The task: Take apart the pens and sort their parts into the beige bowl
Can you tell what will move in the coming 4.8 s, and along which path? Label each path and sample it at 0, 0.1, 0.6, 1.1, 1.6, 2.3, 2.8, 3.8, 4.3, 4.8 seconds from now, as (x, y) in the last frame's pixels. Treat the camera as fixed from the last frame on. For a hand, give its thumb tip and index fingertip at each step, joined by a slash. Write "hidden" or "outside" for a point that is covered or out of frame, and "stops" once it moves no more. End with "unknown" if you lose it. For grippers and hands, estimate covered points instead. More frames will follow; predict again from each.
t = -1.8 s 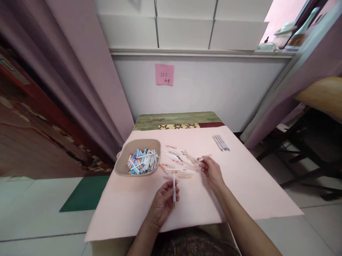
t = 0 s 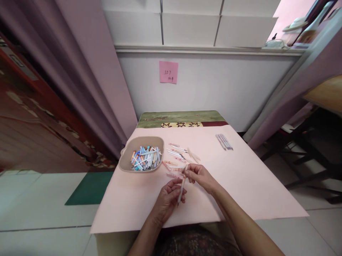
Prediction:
pale pink pen: (181, 190) (182, 186) (181, 186) (180, 185) (183, 186) (181, 186) (181, 185) (190, 173) (215, 138) (218, 137)
left hand: (181, 189)/(182, 182) (181, 188)/(182, 181) (180, 188)/(182, 181) (180, 188)/(180, 181) (182, 191)/(181, 184) (181, 189)/(179, 185) (182, 188)/(185, 190) (182, 187)/(183, 182) (180, 181)/(180, 178) (180, 180)/(180, 177)
right hand: (185, 173)/(185, 176) (185, 176)/(181, 174) (182, 180)/(178, 177) (182, 183)/(178, 183) (181, 184)/(180, 184) (182, 180)/(177, 180) (180, 184)/(179, 181) (186, 172)/(186, 173) (218, 142)/(217, 142) (218, 137)/(219, 139)

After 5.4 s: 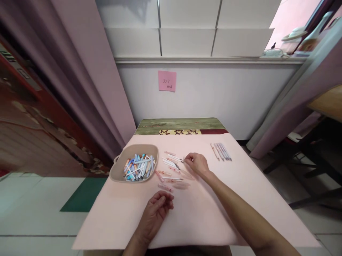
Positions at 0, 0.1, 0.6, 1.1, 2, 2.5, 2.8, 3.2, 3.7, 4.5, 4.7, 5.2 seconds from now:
left hand: (166, 198)/(168, 196) (164, 198)/(165, 202) (162, 198)/(165, 203) (163, 195)/(166, 197) (165, 198)/(165, 199) (158, 194)/(159, 209) (147, 183)/(152, 182) (152, 179)/(153, 179) (160, 192)/(160, 195) (160, 192)/(161, 193) (160, 191)/(160, 191) (166, 186)/(166, 189)
right hand: (187, 160)/(186, 161) (182, 162)/(181, 164) (208, 156)/(207, 157) (217, 157)/(219, 159) (205, 160)/(204, 162) (192, 172)/(191, 174) (197, 167)/(197, 170) (189, 165)/(188, 166) (178, 166)/(177, 168) (188, 156)/(187, 155) (198, 164)/(196, 167) (188, 172)/(189, 176)

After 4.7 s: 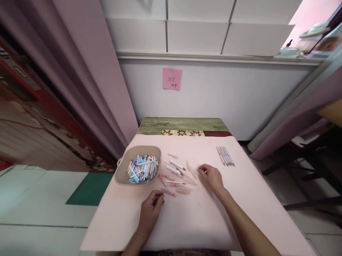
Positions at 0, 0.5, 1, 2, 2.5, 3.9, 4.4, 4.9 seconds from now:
pale pink pen: (190, 181) (188, 179) (176, 190) (168, 192) (173, 188) (163, 199) (173, 186) (176, 186)
pink pen top section: (173, 156) (173, 156) (173, 156) (173, 156) (173, 156) (173, 157) (189, 161) (186, 164)
left hand: (165, 197)/(164, 197) (171, 193)/(171, 195) (180, 192)/(180, 188) (168, 189)/(170, 187) (175, 190)/(176, 186) (164, 202)/(165, 199) (175, 185)/(175, 184) (179, 189)/(177, 189)
right hand: (202, 170)/(200, 172) (192, 177)/(192, 181) (180, 194)/(181, 197) (184, 171)/(183, 170) (176, 178)/(178, 179) (178, 157)/(177, 158) (195, 154)/(192, 150) (189, 157)/(188, 154)

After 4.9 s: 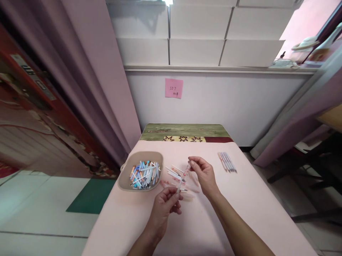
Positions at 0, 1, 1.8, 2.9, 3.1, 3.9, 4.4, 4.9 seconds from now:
pale pink pen: (178, 191) (182, 189) (183, 191) (180, 192) (179, 191) (183, 193) (219, 158) (220, 159)
pink pen top section: (188, 169) (185, 176) hidden hidden hidden hidden hidden hidden
left hand: (181, 194)/(179, 194) (183, 197)/(184, 197) (185, 198)/(186, 198) (184, 200)/(182, 199) (184, 198)/(183, 197) (183, 192)/(180, 190) (175, 206)/(176, 203) (176, 206)/(177, 202)
right hand: (191, 162)/(190, 159) (178, 193)/(180, 188) (181, 191)/(179, 182) (182, 190)/(177, 190) (178, 190)/(182, 191) (183, 200)/(184, 203) (222, 166)/(223, 168) (224, 167)/(226, 169)

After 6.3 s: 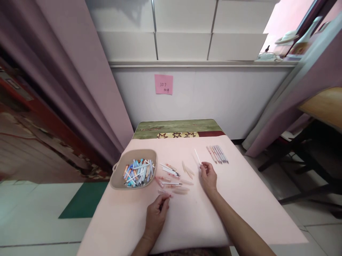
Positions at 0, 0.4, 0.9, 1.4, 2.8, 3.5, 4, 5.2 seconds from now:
white pen refill: (198, 159) (178, 178) (160, 193) (159, 198) (170, 192) (171, 195) (175, 220) (166, 193)
pink pen top section: hidden hidden hidden hidden (185, 174) (180, 181) (176, 199) (154, 190)
left hand: (169, 201)/(171, 200) (174, 195)/(174, 191) (167, 195)/(169, 194) (165, 202)/(164, 203) (172, 200)/(173, 198) (173, 202)/(174, 200) (181, 207)/(179, 204) (163, 192)/(164, 190)
right hand: (203, 166)/(202, 164) (187, 183)/(185, 183) (174, 199)/(171, 199) (187, 180)/(186, 181) (188, 167)/(186, 171) (182, 173)/(181, 178) (172, 185)/(174, 195) (176, 195)/(177, 194)

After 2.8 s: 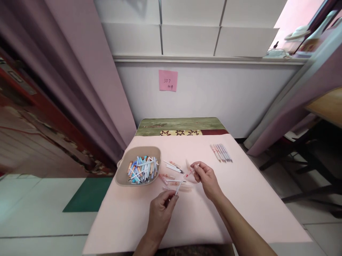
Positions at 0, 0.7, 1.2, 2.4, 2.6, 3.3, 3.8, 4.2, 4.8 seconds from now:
white pen refill: (178, 189) (179, 192) (183, 217) (174, 190) (174, 191) (176, 200) (176, 199) (171, 202) (173, 194)
pink pen top section: (191, 171) (186, 178) (182, 196) (159, 187) (158, 188) (159, 194) (163, 196) (160, 198) (163, 191)
left hand: (179, 197)/(179, 195) (179, 199)/(179, 197) (187, 204)/(185, 201) (169, 189)/(169, 187) (169, 190)/(169, 187) (171, 197)/(171, 195) (175, 200)/(175, 198) (167, 201)/(167, 198) (169, 193)/(169, 190)
right hand: (195, 165)/(192, 168) (188, 171)/(187, 175) (178, 183)/(179, 192) (182, 192)/(183, 192) (185, 194)/(184, 195) (186, 207)/(186, 208) (183, 204)/(183, 205) (193, 183)/(192, 182) (199, 170)/(197, 170)

